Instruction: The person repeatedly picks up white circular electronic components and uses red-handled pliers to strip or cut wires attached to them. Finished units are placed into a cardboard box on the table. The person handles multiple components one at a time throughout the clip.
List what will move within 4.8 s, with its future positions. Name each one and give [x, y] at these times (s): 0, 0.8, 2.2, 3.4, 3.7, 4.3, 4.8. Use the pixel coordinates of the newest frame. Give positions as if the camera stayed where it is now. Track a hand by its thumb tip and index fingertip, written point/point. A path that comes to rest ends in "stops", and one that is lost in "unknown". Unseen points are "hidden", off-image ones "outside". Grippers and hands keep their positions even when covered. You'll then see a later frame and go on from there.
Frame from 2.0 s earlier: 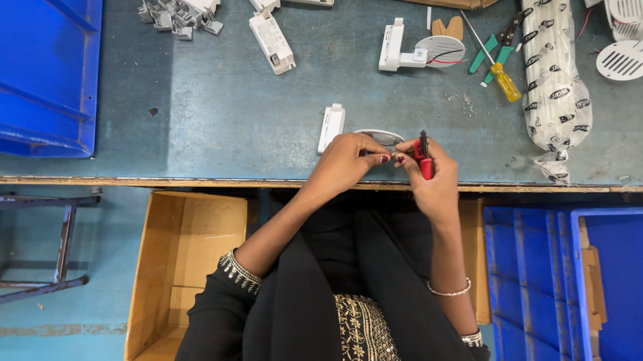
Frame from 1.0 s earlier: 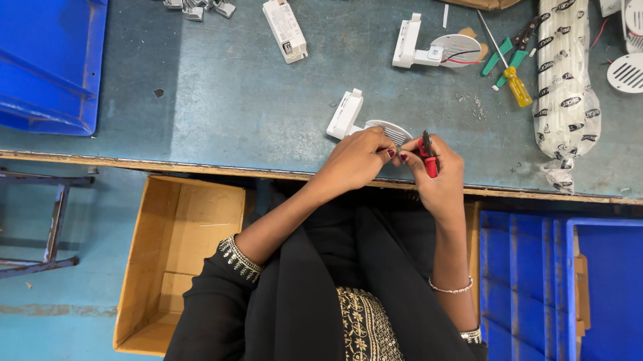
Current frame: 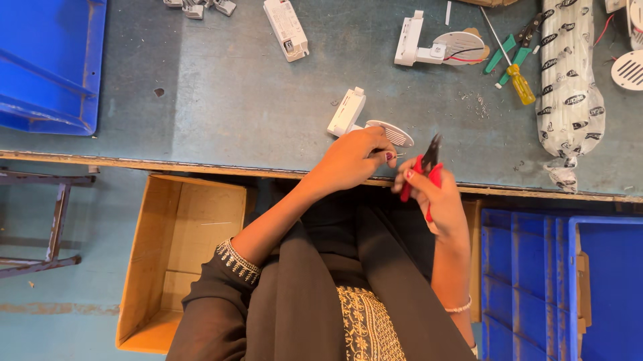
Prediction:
red-handled pliers: [426, 170] [406, 187] [516, 132] [521, 126] [515, 130] [511, 140] [560, 146]
white round slotted fixture with wires: [367, 122] [367, 124] [414, 62] hidden hidden hidden hidden
left hand: [387, 158]/[390, 160] [387, 160]/[384, 168] [460, 69]/[463, 51] unknown
right hand: [408, 173]/[403, 171] [393, 191]/[387, 196] [501, 123]/[503, 117] [503, 118]/[505, 111] [497, 122]/[501, 115] [491, 130]/[498, 121] [538, 135]/[540, 125]

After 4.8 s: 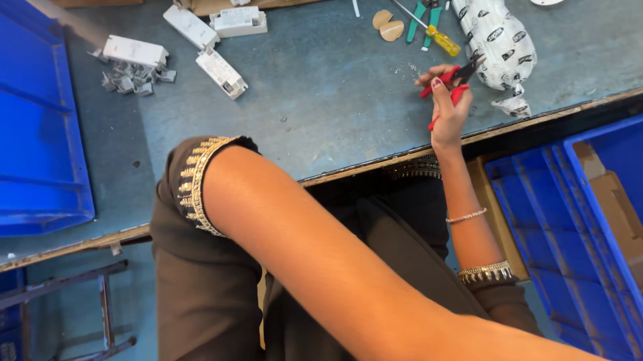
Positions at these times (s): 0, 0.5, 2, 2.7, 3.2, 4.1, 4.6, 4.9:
red-handled pliers: [454, 81] [420, 53] [410, 66] [410, 64] [424, 94] [428, 119] [428, 94] [393, 58]
white round slotted fixture with wires: hidden hidden outside outside outside outside outside [459, 69]
white round slotted fixture with wires: hidden hidden hidden hidden outside [328, 64] stops
white round slotted fixture with wires: hidden hidden hidden hidden outside [296, 67] stops
left hand: [498, 233]/[491, 196] [407, 94]/[408, 45] [403, 67]/[403, 73] [403, 64]/[402, 72] [412, 89]/[404, 93] [415, 110]/[398, 105] [423, 94]/[432, 99] [390, 67]/[393, 73]
right hand: [433, 81]/[431, 72] [413, 52]/[404, 28] outside outside outside outside outside [515, 47]/[505, 73]

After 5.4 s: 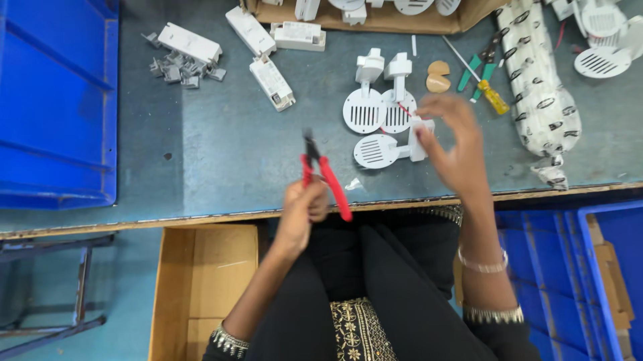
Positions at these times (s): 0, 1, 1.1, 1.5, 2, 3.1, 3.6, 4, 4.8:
red-handled pliers: [318, 172] [486, 202] [483, 200] [489, 202] [475, 195] [473, 191] [470, 188] [482, 184] [442, 212]
white round slotted fixture with wires: [394, 148] [395, 137] [386, 142] [412, 147] [425, 157] [420, 160] stops
left hand: [323, 184]/[315, 197] [371, 131]/[374, 126] [378, 132]/[382, 126] [460, 188]/[452, 170] [423, 186]/[431, 170] [432, 183]/[436, 178] [433, 182]/[437, 178] [434, 182]/[436, 178] [433, 185]/[432, 181]
right hand: [419, 130]/[421, 115] [475, 206]/[463, 194] [469, 206]/[461, 194] [461, 206]/[466, 190] [450, 194]/[453, 188] [445, 186]/[455, 182] [443, 183]/[452, 181] [447, 183]/[454, 176] [435, 219]/[425, 221]

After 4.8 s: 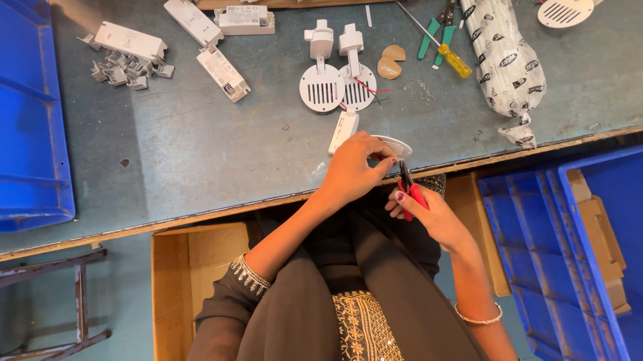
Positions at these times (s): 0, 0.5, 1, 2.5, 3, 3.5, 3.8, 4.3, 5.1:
red-handled pliers: [408, 189] [409, 190] [407, 189] [447, 185] [446, 183] [424, 168] [444, 142] [422, 140] [421, 141]
white round slotted fixture with wires: [355, 73] [355, 73] [355, 73] [355, 73] [355, 73] [346, 56] [352, 109] [352, 126] [353, 125]
right hand: [401, 196]/[393, 200] [401, 195]/[395, 201] [401, 194]/[394, 201] [443, 183]/[424, 185] [440, 179]/[422, 181] [416, 169]/[403, 168] [414, 149]/[415, 145] [401, 141]/[400, 141] [403, 148]/[399, 147]

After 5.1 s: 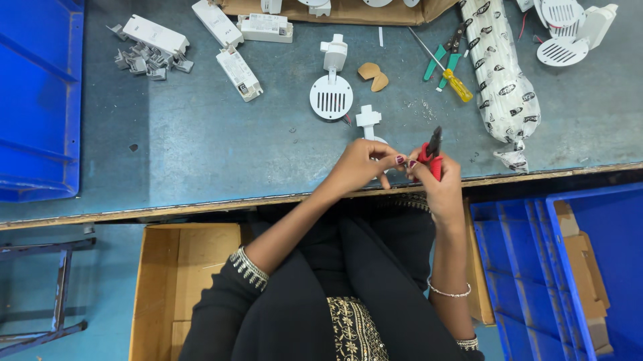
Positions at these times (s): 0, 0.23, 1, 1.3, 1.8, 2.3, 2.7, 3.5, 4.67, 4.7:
red-handled pliers: [431, 156] [431, 156] [426, 170] [432, 163] [433, 160] [408, 189] [425, 166] [422, 171] [403, 199] [403, 198]
left hand: [399, 160]/[400, 163] [398, 160]/[398, 166] [397, 158]/[400, 161] [396, 163]/[399, 165] [397, 166]/[401, 166] [389, 168]/[391, 167] [392, 172]/[393, 170] [387, 168]/[391, 172] [382, 173]/[385, 176] [382, 173]/[385, 176]
right hand: [414, 162]/[410, 161] [413, 163]/[409, 161] [407, 175]/[406, 172] [412, 166]/[410, 167] [412, 161]/[408, 163] [399, 193]/[391, 195] [406, 169]/[401, 170] [411, 171]/[406, 172] [393, 201]/[391, 213] [393, 201]/[391, 213]

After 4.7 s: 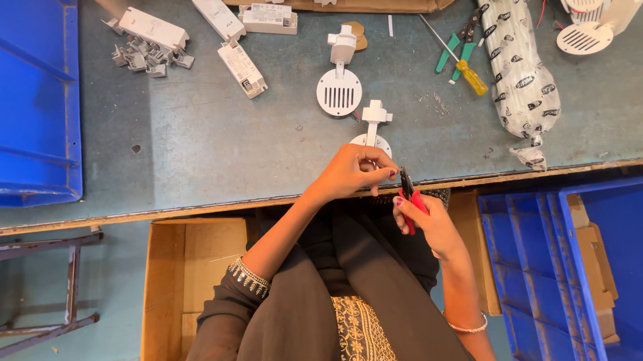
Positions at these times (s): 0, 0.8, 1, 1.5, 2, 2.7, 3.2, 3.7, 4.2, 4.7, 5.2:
red-handled pliers: [410, 197] [442, 187] [441, 183] [434, 185] [414, 173] [380, 140] [407, 145] [417, 148] [427, 146] stops
white round slotted fixture with wires: [373, 132] [322, 85] hidden hidden hidden hidden hidden hidden hidden hidden hidden
white round slotted fixture with wires: [340, 77] [340, 77] [340, 77] [340, 77] [338, 72] [319, 115] [339, 128] [356, 135] [337, 119] stops
left hand: [388, 172]/[392, 175] [322, 20]/[327, 29] outside [305, 29]/outside [352, 110]/[341, 60] [353, 130]/[316, 127] [367, 123]/[330, 119] [378, 122]/[387, 115] [378, 150]/[386, 148] [382, 152]/[385, 155] [383, 153]/[385, 158]
right hand: [399, 200]/[397, 213] [430, 187]/[420, 187] [428, 184]/[420, 183] [421, 186]/[414, 186] [398, 176]/[393, 176] [364, 143]/[364, 139] [387, 146]/[387, 148] [397, 151]/[396, 150] [404, 148]/[400, 145] [403, 151]/[402, 144] [401, 150]/[404, 141]

